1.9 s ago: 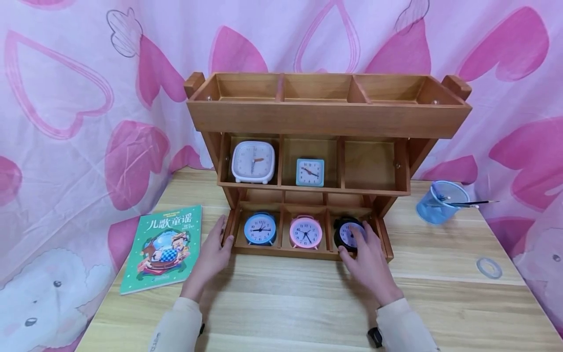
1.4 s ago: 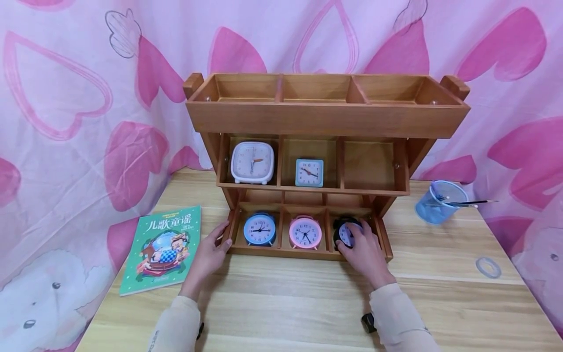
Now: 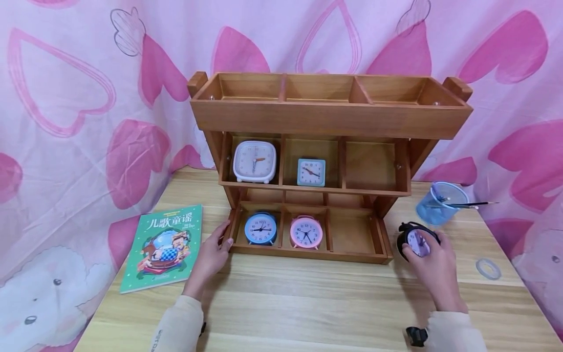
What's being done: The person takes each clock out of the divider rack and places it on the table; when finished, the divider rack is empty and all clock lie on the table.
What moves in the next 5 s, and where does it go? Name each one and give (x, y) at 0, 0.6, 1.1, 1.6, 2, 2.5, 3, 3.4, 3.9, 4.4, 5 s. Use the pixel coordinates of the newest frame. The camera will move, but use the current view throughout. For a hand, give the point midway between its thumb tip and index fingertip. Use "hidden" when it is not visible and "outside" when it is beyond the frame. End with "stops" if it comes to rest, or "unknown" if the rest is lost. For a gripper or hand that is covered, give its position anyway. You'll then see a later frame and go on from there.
pink round alarm clock: (306, 233) (306, 233) (306, 233) (306, 233) (306, 231) (305, 231) (302, 228) (319, 227) (388, 245) (459, 261) (451, 269)
right hand: (416, 240) (406, 244) (377, 227) (311, 233) (297, 234) (297, 235) (294, 232) (313, 230) (386, 247) (461, 260) (454, 266)

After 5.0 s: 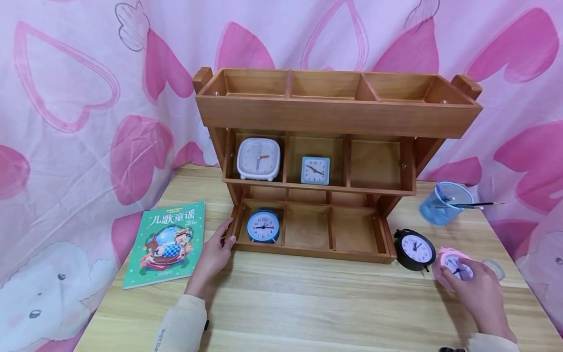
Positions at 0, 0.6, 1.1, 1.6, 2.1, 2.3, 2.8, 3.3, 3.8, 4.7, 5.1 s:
blue round alarm clock: (263, 226) (263, 226) (263, 226) (263, 226) (263, 226) (262, 226) (263, 225) (260, 216) (300, 226) (426, 284) (459, 317)
right hand: (457, 266) (458, 251) (353, 230) (278, 229) (254, 229) (253, 230) (254, 229) (252, 221) (295, 232) (425, 284) (457, 315)

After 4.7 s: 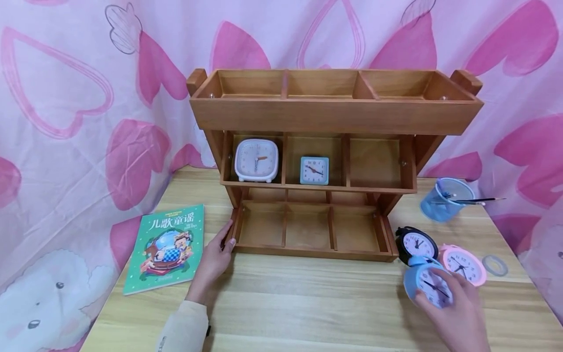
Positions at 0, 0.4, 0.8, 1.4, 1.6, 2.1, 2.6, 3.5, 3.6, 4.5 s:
blue round alarm clock: (429, 285) (463, 317) (464, 319) (464, 319) (472, 323) stops
small teal square clock: (314, 170) (314, 170) (314, 170) (314, 170) (314, 170) (314, 170) (314, 170) (313, 172) (315, 170) (444, 258)
right hand: (428, 282) (461, 314) (462, 322) (464, 315) (457, 287) (360, 200) (318, 166) (319, 163) (322, 160) (459, 245)

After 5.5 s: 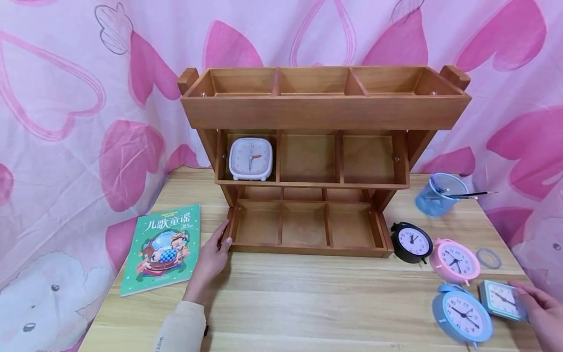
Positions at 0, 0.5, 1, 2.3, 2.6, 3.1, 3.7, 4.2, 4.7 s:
small teal square clock: (481, 286) (500, 301) stops
white rounded square clock: (251, 158) (251, 158) (251, 158) (251, 159) (252, 159) (250, 158) (251, 157) (276, 164) (372, 229)

